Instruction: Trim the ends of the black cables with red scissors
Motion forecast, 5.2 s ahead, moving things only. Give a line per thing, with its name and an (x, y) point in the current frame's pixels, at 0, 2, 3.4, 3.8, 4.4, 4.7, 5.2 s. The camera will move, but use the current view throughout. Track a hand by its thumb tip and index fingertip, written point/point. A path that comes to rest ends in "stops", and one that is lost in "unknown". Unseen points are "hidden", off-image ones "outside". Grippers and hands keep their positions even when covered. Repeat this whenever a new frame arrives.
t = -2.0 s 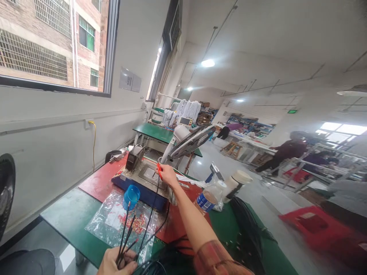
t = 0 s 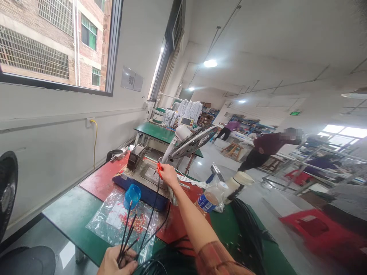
red-handled scissors: (159, 169) (142, 246) (149, 255) (149, 254) (147, 255) (150, 253) (147, 258)
bunch of black cables: (122, 252) (118, 240) (114, 246) (113, 247) (111, 249) (115, 245) (114, 252)
single black cable: (153, 212) (136, 233) (131, 235) (130, 235) (129, 235) (132, 233) (132, 239)
left hand: (136, 263)/(135, 260) (135, 231)/(137, 241) (135, 235)/(133, 228) unknown
right hand: (158, 169)/(157, 170) (144, 239)/(138, 236) (143, 241)/(131, 267) (144, 236)/(133, 268) (143, 240)/(130, 265) (145, 243)/(139, 262) (143, 246)/(134, 271)

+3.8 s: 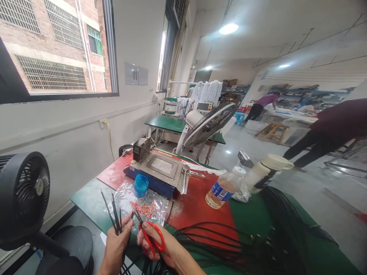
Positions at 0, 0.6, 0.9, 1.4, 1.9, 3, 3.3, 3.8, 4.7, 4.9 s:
red-handled scissors: (150, 234) (148, 235) (150, 233) (147, 237) (154, 228) (154, 226) (153, 226) (151, 228) (286, 238) (297, 254)
bunch of black cables: (118, 226) (119, 228) (121, 224) (120, 230) (122, 232) (124, 232) (124, 231) (121, 231) (79, 256) (78, 257)
single black cable: (134, 218) (134, 218) (136, 216) (135, 220) (138, 222) (141, 226) (141, 226) (137, 224) (186, 240) (193, 236)
right hand: (144, 218)/(136, 244) (143, 222)/(134, 242) (143, 224)/(142, 240) (142, 226)/(137, 247) (147, 218)/(147, 233) (143, 223)/(147, 231) (143, 222)/(147, 230) (138, 229)/(142, 231) (260, 217)/(271, 227) (276, 238)/(288, 251)

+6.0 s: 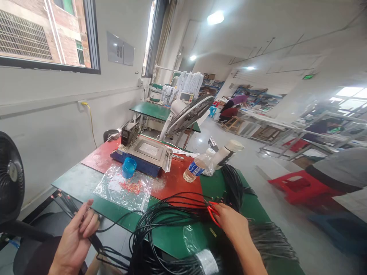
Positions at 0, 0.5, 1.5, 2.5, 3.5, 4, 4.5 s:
red-handled scissors: (213, 213) (123, 218) (136, 210) (135, 211) (137, 202) (143, 198) (144, 200)
bunch of black cables: (79, 220) (102, 216) (98, 209) (104, 203) (111, 196) (118, 203) (118, 204)
single black cable: hidden (113, 215) (122, 201) (125, 200) (128, 195) (135, 201) (135, 201)
left hand: (90, 203)/(96, 201) (103, 201)/(104, 191) (112, 196)/(115, 195) (121, 194)/(122, 198) (128, 191)/(126, 194) (138, 200)/(136, 202) (135, 200)/(135, 205)
right hand: (214, 208)/(209, 209) (112, 220)/(118, 222) (125, 208)/(130, 214) (125, 209)/(135, 213) (132, 201)/(142, 205) (136, 193)/(136, 205) (137, 193)/(136, 206)

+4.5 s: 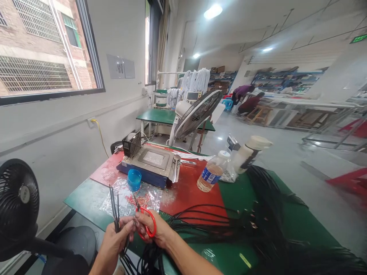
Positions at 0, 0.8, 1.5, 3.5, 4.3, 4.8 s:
red-handled scissors: (146, 219) (146, 224) (144, 223) (128, 243) (127, 250) (157, 196)
bunch of black cables: (117, 225) (117, 226) (116, 226) hidden (112, 226) (105, 223)
single black cable: (135, 222) (135, 224) (133, 221) (126, 221) (128, 224) (150, 212)
right hand: (136, 211)/(138, 227) (134, 212)/(136, 232) (136, 212)/(136, 230) (127, 239)/(124, 234) (128, 248)/(124, 242) (147, 192)/(145, 190)

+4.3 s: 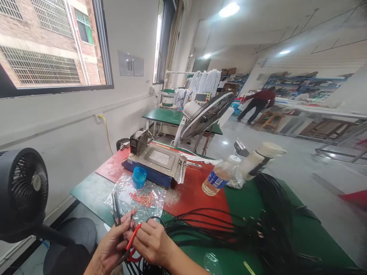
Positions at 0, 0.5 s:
red-handled scissors: (132, 244) (163, 195)
bunch of black cables: (118, 220) (110, 217)
single black cable: (133, 220) (156, 211)
left hand: (132, 219)/(134, 212) (121, 205)/(126, 204)
right hand: (133, 243)/(129, 237) (153, 190)/(151, 188)

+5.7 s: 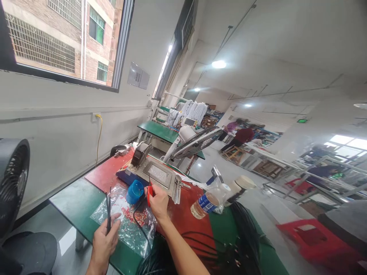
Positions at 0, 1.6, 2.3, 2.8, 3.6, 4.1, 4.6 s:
red-handled scissors: (150, 195) (154, 252) (154, 255) stops
bunch of black cables: (109, 224) (119, 238) stops
single black cable: (136, 216) (146, 231) stops
left hand: (122, 220)/(121, 215) (139, 233)/(136, 230) (139, 233)/(134, 229) (142, 233)/(137, 229) (137, 234)/(133, 229) (139, 234)/(133, 227) unknown
right hand: (147, 188)/(149, 196) (147, 247)/(138, 264) (147, 244)/(138, 266) (149, 243)/(139, 267) (148, 242)/(137, 268) stops

